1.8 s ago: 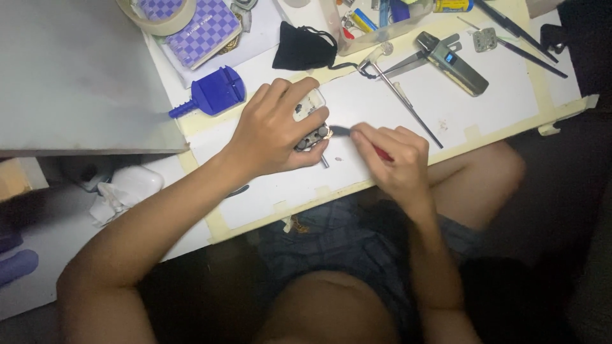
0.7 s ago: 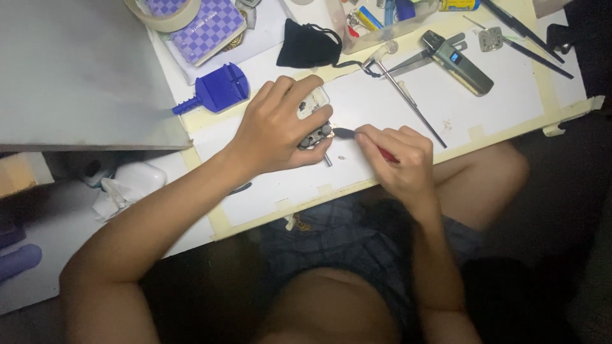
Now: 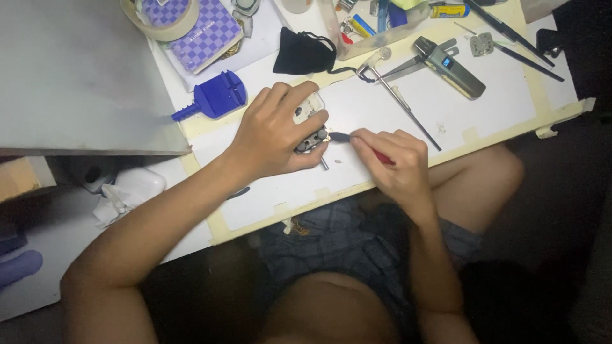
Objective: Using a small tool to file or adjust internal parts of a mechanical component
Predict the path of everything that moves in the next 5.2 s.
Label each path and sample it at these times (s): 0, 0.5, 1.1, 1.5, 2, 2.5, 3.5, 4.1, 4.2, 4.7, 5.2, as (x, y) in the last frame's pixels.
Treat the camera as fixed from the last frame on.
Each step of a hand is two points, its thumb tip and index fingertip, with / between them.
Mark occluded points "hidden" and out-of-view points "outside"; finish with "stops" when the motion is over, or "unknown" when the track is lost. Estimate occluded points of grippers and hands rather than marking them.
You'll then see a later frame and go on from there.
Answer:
red-handled blade tool: (370, 150) (368, 149) (368, 146) (371, 148) (369, 149) (370, 150) (373, 138) (445, 237) (448, 253) (446, 255) (434, 253)
left hand: (331, 138)/(325, 113) (330, 137)/(324, 112) (330, 137)/(326, 112) (332, 136)/(325, 112) (332, 136)/(324, 113) (332, 137)/(326, 112) (329, 142)/(340, 108) stops
right hand: (356, 138)/(351, 134) (354, 138)/(350, 133) (354, 138)/(350, 133) (355, 137)/(351, 132) (353, 137)/(351, 133) (354, 139)/(352, 136) (365, 137)/(359, 121) (474, 239)/(463, 233) (505, 281)/(476, 261) (562, 309)/(468, 267) (546, 308)/(456, 264)

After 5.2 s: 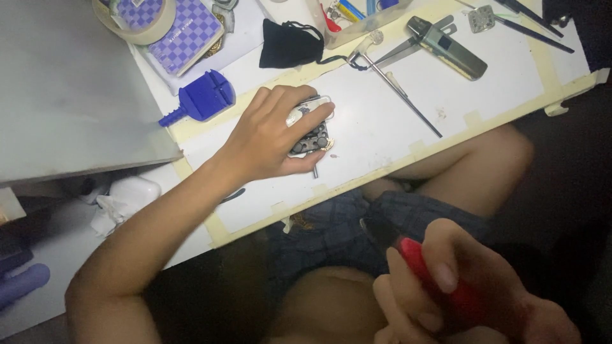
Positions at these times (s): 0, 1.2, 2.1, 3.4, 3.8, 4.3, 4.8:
red-handled blade tool: (419, 265) (439, 256) (441, 140) (364, 161) (364, 158) (368, 159) (369, 163)
left hand: (321, 145)/(330, 105) (321, 145)/(330, 104) (321, 140)/(326, 97) (321, 135)/(325, 91) stops
right hand: (538, 333)/(445, 274) (553, 323)/(462, 266) (427, 148)/(418, 123) (356, 152)/(345, 139) stops

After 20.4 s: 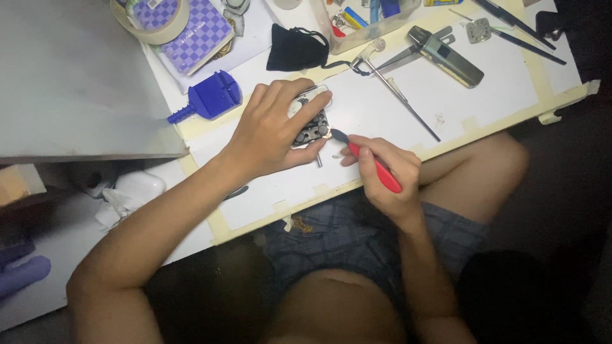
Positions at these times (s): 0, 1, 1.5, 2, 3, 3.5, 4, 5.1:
red-handled blade tool: (366, 160) (409, 140) hidden hidden hidden hidden hidden (370, 159)
right hand: (361, 147)/(346, 137) (400, 121)/(380, 108) unknown

